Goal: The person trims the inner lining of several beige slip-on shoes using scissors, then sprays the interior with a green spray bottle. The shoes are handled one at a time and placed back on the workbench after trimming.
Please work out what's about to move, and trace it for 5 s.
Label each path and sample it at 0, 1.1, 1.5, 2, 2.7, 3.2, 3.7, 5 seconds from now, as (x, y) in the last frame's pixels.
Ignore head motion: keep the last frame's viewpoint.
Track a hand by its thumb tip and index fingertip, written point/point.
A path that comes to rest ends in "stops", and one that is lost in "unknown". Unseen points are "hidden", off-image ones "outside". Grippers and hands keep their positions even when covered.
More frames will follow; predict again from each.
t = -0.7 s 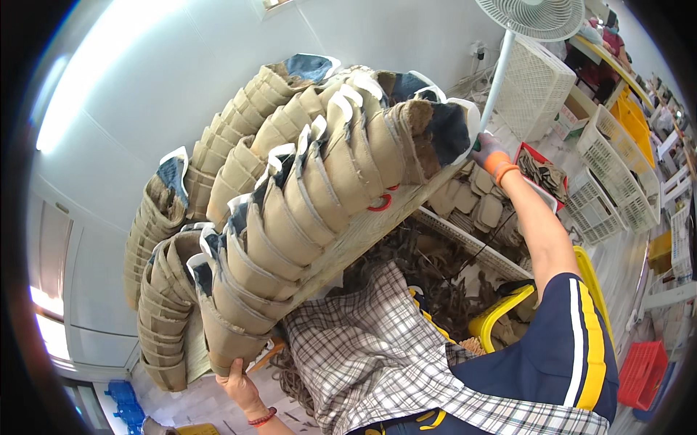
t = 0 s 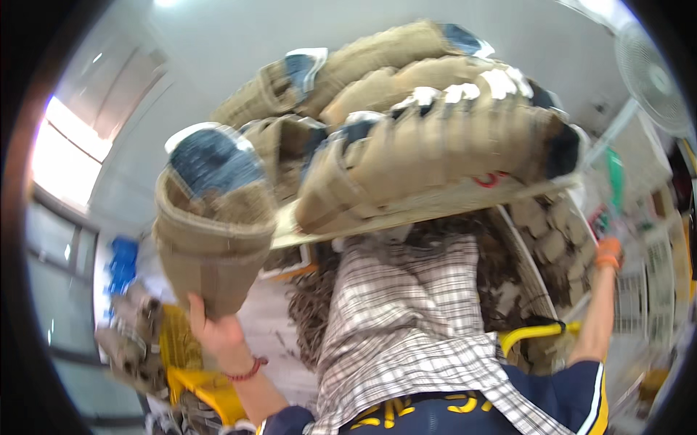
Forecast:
green electric scissors: (615, 179) (361, 319) (356, 326) (356, 326) (328, 314) (312, 299) (408, 258) (375, 307)
beige fur-lined shoe upper: (212, 266) (270, 351) (273, 351) (276, 351) (262, 342) (273, 335) (256, 357) (262, 308)
beige fur-lined shoe upper: (216, 190) (264, 298) (272, 295) (271, 293) (244, 283) (246, 260) (270, 301) (369, 346)
left hand: (189, 296)/(187, 274) (237, 360)/(243, 340) (243, 360)/(250, 339) (248, 360)/(253, 341) (292, 360)/(269, 350) (314, 358)/(309, 349) (278, 387)/(262, 370) (212, 318)/(216, 304)
right hand: (609, 215)/(605, 211) (378, 347)/(376, 313) (376, 350)/(369, 318) (376, 348)/(367, 316) (347, 345)/(344, 310) (327, 336)/(338, 304) (417, 288)/(431, 271) (407, 323)/(396, 285)

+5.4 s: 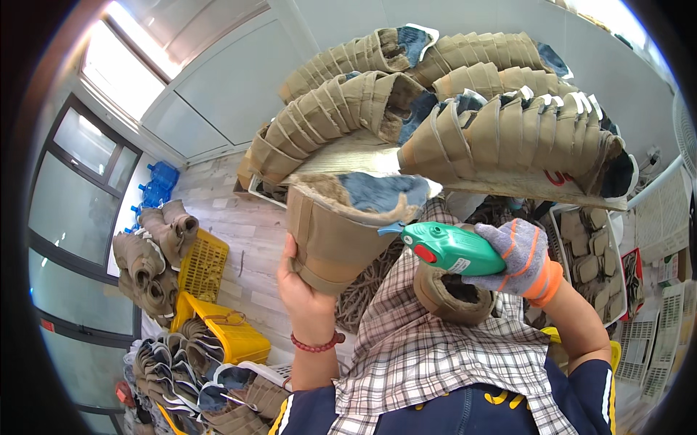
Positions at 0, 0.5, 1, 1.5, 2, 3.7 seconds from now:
green electric scissors: (452, 248) (423, 238) (414, 222) (421, 187) (508, 229) (538, 232)
beige fur-lined shoe upper: (343, 228) (318, 214) (318, 217) (350, 224) (273, 240) (462, 273)
left hand: (291, 241)/(302, 220) (316, 269)/(297, 238) (366, 259)/(362, 246) (381, 284)/(380, 262) (267, 267)/(264, 257) (420, 160)/(420, 153)
right hand: (471, 278)/(482, 228) (444, 278)/(448, 226) (434, 267)/(443, 220) (435, 224)/(444, 210) (515, 259)/(525, 240) (537, 260)/(547, 247)

